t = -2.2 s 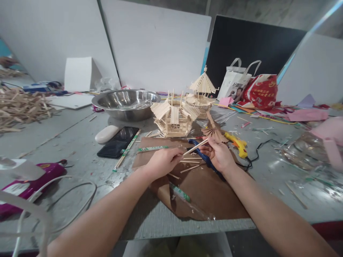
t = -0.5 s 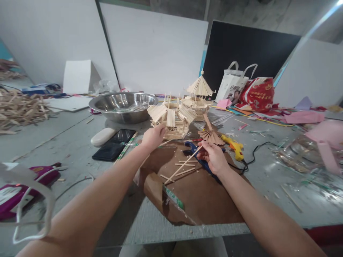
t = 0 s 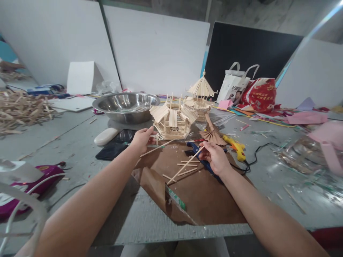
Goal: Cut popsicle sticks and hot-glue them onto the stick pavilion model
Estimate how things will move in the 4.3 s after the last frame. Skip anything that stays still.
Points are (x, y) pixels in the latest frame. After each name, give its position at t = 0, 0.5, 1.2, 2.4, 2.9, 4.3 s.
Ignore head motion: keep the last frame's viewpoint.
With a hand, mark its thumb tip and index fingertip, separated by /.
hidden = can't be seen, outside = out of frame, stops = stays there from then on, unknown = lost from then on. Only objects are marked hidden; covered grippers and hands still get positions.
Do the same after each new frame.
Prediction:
long wooden stick: (185, 166) (186, 165) (186, 166) (185, 167) (185, 166) (222, 185)
right hand: (204, 142)/(201, 145) (204, 142)/(201, 146) (203, 142)/(201, 146) (203, 142)/(200, 146) (202, 142)/(199, 146) (195, 165)/(186, 150)

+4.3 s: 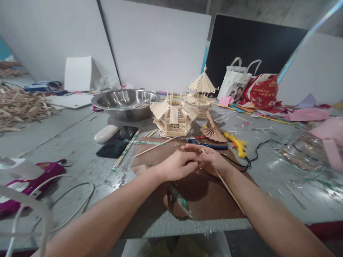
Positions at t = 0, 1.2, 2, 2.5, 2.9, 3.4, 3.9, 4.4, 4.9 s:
long wooden stick: (223, 181) (221, 185) (225, 190) (218, 188) (188, 163) (188, 142) (192, 144) (198, 145) (194, 141)
left hand: (196, 164)/(197, 172) (163, 128)/(161, 134) (160, 131)/(159, 134) (187, 182)/(187, 186) (185, 152)/(183, 155) (183, 152)/(179, 156) (184, 156)/(184, 159) (193, 165)/(195, 163) (190, 158)/(190, 160)
right hand: (196, 161)/(187, 147) (193, 167)/(184, 163) (195, 160)/(186, 159) (203, 146)/(196, 153) (209, 135)/(202, 146) (190, 161)/(190, 160) (187, 170)/(187, 173) (195, 155)/(195, 156) (210, 142)/(211, 143)

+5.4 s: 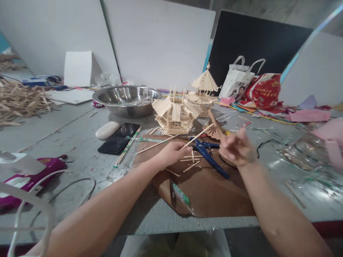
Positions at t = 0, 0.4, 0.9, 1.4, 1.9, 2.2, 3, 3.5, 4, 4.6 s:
blue-handled cutter: (208, 155) (206, 153) (205, 147) (205, 153) stops
long wooden stick: (196, 138) (195, 135) (194, 136) (195, 137) (198, 142) (198, 143) (198, 145) (198, 145) (197, 145) (196, 140)
short wooden stick: (193, 156) (193, 156) (193, 156) (193, 152) (202, 143) stops
left hand: (194, 149)/(190, 156) (190, 142)/(189, 150) (187, 145)/(185, 152) (188, 146)/(188, 150) (192, 149)/(191, 156) (192, 150)/(194, 153) (192, 151)/(191, 158) (192, 151)/(188, 162) (192, 150)/(185, 162) (190, 147)/(184, 159)
right hand: (240, 133)/(226, 146) (204, 159)/(211, 158) (205, 151)/(209, 152) (194, 159)/(190, 159) (205, 139)/(205, 140) (206, 138)/(207, 139) (205, 140)/(205, 141) stops

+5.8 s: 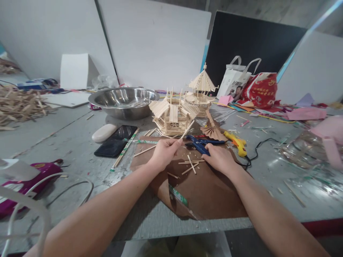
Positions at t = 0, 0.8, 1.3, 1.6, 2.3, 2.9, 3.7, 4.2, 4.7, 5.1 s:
blue-handled cutter: (203, 150) (218, 126) (211, 131) (215, 135) (204, 139) (193, 147) (192, 147) (192, 147) (193, 147) (195, 145)
long wooden stick: (185, 133) (179, 126) (181, 128) (184, 130) (183, 128) (193, 133) stops
left hand: (182, 140)/(183, 147) (178, 135)/(179, 143) (180, 136)/(182, 144) (183, 139)/(185, 146) (179, 138)/(179, 148) (182, 146)/(180, 158) (183, 145)/(180, 157) (183, 146)/(180, 158) (185, 144)/(181, 156) (185, 145)/(183, 148)
right hand: (204, 154)/(206, 151) (216, 141)/(218, 139) (207, 149)/(201, 139) (209, 154)/(194, 144) (204, 150)/(203, 135) (199, 159)/(195, 142) (199, 159)/(194, 147) (201, 159)/(196, 145) (198, 158)/(196, 149) (199, 156)/(198, 150)

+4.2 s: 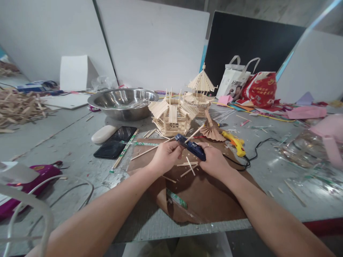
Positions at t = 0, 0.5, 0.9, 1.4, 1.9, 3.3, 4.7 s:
long wooden stick: (193, 134) (193, 134) (194, 132) (198, 132) (199, 139) (197, 136) (196, 135)
left hand: (183, 146)/(180, 158) (184, 145)/(181, 157) (184, 145)/(183, 148) (185, 145)/(184, 152) (183, 147)/(182, 152) (186, 146)/(183, 155) (186, 145)/(185, 151)

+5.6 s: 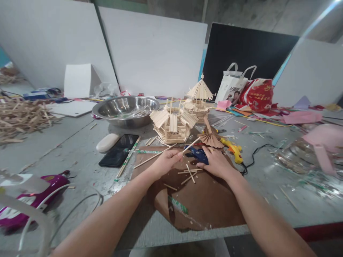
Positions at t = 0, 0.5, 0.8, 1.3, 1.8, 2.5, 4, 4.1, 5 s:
yellow hot glue gun: (233, 149) (233, 149) (233, 149) (233, 149) (233, 149) (228, 147) (239, 142) (241, 142) (244, 141)
long wooden stick: (190, 146) (188, 159) (188, 161) hidden hidden (166, 146) stops
short wooden stick piece: hidden hidden hidden hidden hidden (163, 130) (166, 133) (176, 133) (171, 148)
left hand: (183, 154)/(179, 163) (183, 162)/(179, 167) (181, 164)/(178, 168) (178, 154)/(182, 151) (183, 141)/(181, 147) (168, 129)/(168, 137) (170, 132)/(169, 139) (173, 137)/(171, 143) (165, 158)/(166, 158)
right hand: (197, 162)/(201, 146) (192, 161)/(191, 157) (194, 159)/(198, 163) (197, 156)/(193, 143) (198, 139)/(195, 123) (225, 148)/(229, 153) (238, 147)/(240, 151) (238, 147)/(239, 151) (242, 147)/(238, 139)

